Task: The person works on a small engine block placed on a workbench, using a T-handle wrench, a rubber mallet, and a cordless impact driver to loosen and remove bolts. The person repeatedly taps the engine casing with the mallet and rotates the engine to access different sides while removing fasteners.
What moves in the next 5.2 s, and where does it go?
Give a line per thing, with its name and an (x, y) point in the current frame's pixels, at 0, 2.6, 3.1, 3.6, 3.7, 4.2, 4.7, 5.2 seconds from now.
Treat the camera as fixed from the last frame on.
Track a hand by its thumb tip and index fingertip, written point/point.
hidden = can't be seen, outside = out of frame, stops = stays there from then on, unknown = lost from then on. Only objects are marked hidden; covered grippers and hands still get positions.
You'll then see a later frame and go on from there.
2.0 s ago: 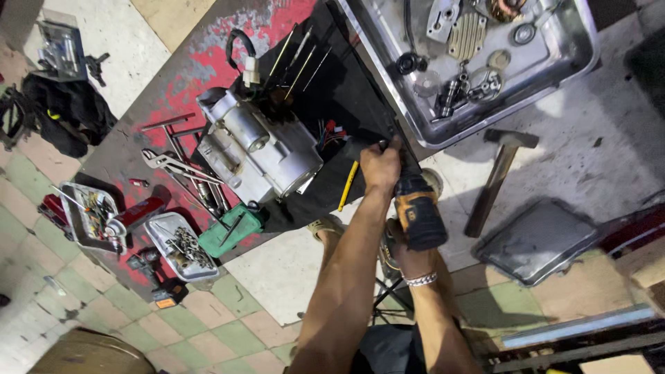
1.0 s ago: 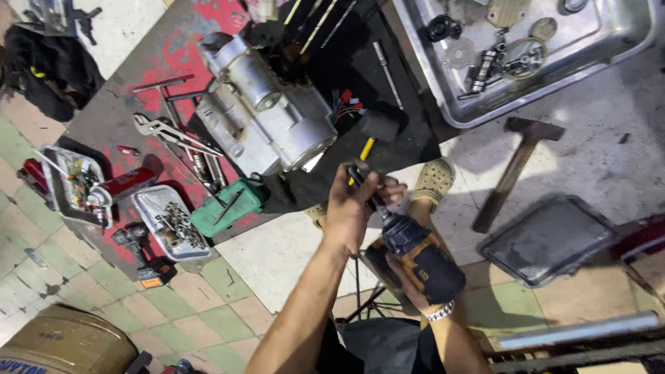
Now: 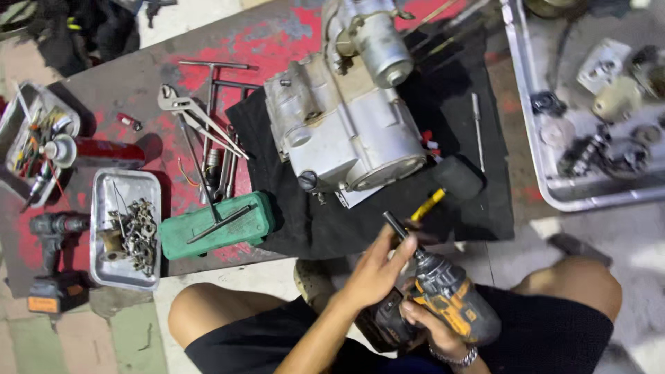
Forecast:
orange and black cordless impact wrench: (436, 301) (370, 224) (377, 212) (363, 213) (365, 212) (368, 211) (369, 216) (371, 220)
silver engine block: (348, 109) hidden hidden hidden (368, 76) (367, 75) stops
dark metal socket bit: (395, 223) (352, 141) (349, 129) stops
right hand: (403, 305)/(404, 286) (376, 181)/(373, 175) (371, 174)/(374, 170) (366, 170)/(367, 170) (368, 169)/(368, 170) (367, 168)/(370, 167) (372, 175)/(375, 175) (375, 177)/(373, 176)

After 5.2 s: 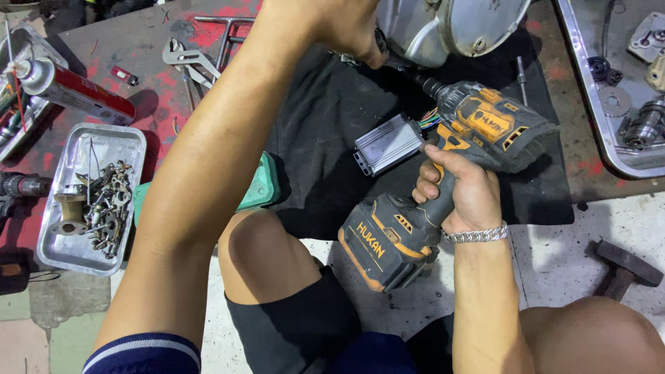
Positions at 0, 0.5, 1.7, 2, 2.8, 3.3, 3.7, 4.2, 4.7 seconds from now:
orange and black cordless impact wrench: (455, 170) (505, 202) (419, 293) (506, 332) outside stops
rubber mallet with yellow handle: hidden hidden (500, 170) (500, 170) (484, 164) (557, 274) outside (479, 37) (479, 11)
silver engine block: (431, 23) (436, 26) (436, 26) (436, 26) (436, 26) (436, 26) (436, 26) (405, 73) (405, 48)
dark metal socket bit: (409, 74) (437, 77) (342, 206) (402, 286) (644, 333) outside stops
left hand: (372, 64)/(360, 24) (383, 66)/(328, 51) (127, 195)/(108, 191) (306, 161)/(295, 139) (463, 212)/(449, 195) (592, 320)/(550, 333) (457, 222)/(402, 233) (363, 38)/(294, 116) (359, 24)/(289, 102)
right hand: (434, 149)/(428, 152) (468, 178)/(456, 173) (393, 295)/(395, 267) (508, 354)/(482, 318) (517, 323)/(520, 323) outside outside outside/(534, 14) outside/(537, 7)

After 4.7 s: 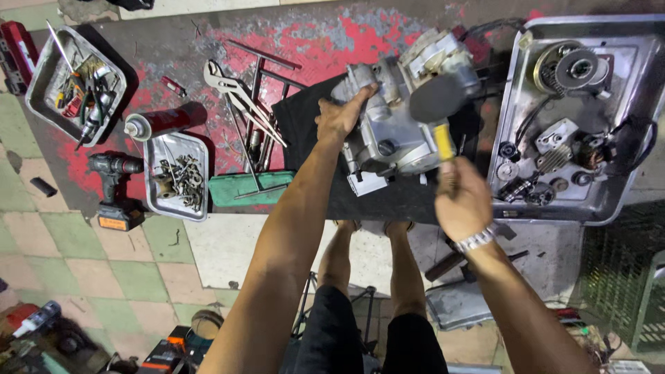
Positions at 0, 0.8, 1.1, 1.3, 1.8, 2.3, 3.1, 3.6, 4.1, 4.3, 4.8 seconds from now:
rubber mallet with yellow handle: (442, 127) (461, 159) (464, 167) (496, 157) (455, 183) (505, 158) (431, 182) (395, 172) (340, 203) (310, 209) (335, 203)
silver engine block: (400, 112) (398, 115) (399, 121) (395, 125) (395, 121) (393, 127) (392, 128) (380, 133) (375, 137) (371, 135) (367, 134)
left hand: (374, 90)/(316, 104) (372, 94)/(315, 101) (373, 98)/(316, 102) (372, 101)/(317, 102) (368, 102)/(318, 101) (364, 105)/(319, 106) (373, 126)/(316, 106) (344, 127)/(315, 109) (324, 123)/(311, 110) stops
right hand: (445, 170)/(443, 182) (480, 182)/(475, 194) (484, 193)/(480, 206) (492, 195)/(487, 208) (482, 202)/(478, 214) (498, 202)/(494, 213) (433, 215)/(433, 231) (402, 208)/(409, 212) (345, 218)/(355, 213) (338, 221)/(345, 211) (346, 218)/(355, 215)

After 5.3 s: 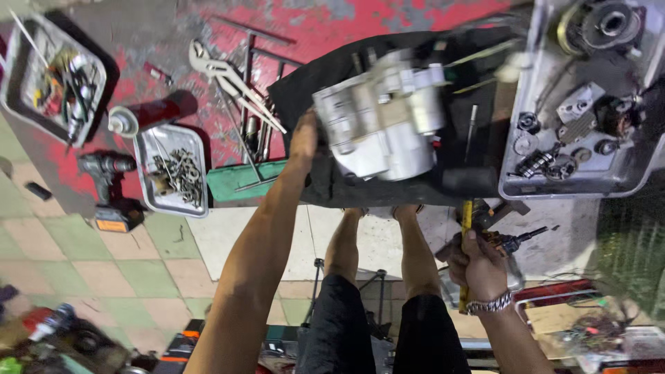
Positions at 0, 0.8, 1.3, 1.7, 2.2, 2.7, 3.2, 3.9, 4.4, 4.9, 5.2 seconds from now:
rubber mallet with yellow handle: (468, 208) (478, 191) (447, 174) (512, 142) (447, 181) (466, 176) (479, 156) (472, 173) (474, 166) (440, 199) (479, 166)
silver engine block: (379, 119) (396, 123) (408, 123) (411, 121) (411, 122) (414, 118) (414, 119) (414, 119) (413, 118) (407, 123) (415, 117)
left hand: (312, 108)/(308, 111) (425, 116)/(384, 102) (427, 103)/(414, 101) (426, 103)/(415, 107) (429, 106)/(410, 102) (432, 103)/(418, 106) (434, 96)/(418, 108) (436, 102)/(418, 111) stops
right hand: (468, 231)/(457, 244) (474, 213)/(467, 228) (446, 199)/(438, 213) (497, 177)/(478, 187) (454, 200)/(445, 206) (463, 205)/(457, 209) (466, 202)/(456, 208) (473, 202)/(461, 208) (465, 201)/(457, 206) (444, 214)/(440, 214) (470, 203)/(454, 203)

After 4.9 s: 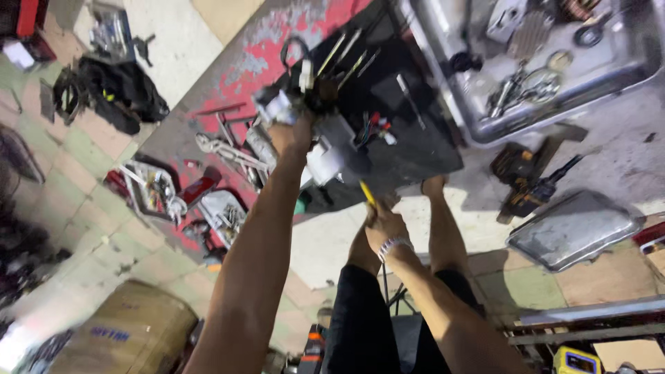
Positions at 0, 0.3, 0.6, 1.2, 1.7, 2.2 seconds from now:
rubber mallet with yellow handle: (363, 184) (382, 140) (384, 166) (369, 166) (354, 191) (409, 174)
left hand: (307, 106)/(302, 119) (309, 106)/(305, 119) (308, 109)/(304, 121) (307, 106)/(304, 123) (309, 113)/(289, 125) (312, 161)/(282, 154)
right hand: (370, 197)/(373, 197) (382, 179)/(378, 183) (387, 192)/(386, 199) (378, 190)/(382, 187) (361, 207)/(366, 212) (406, 202)/(412, 202)

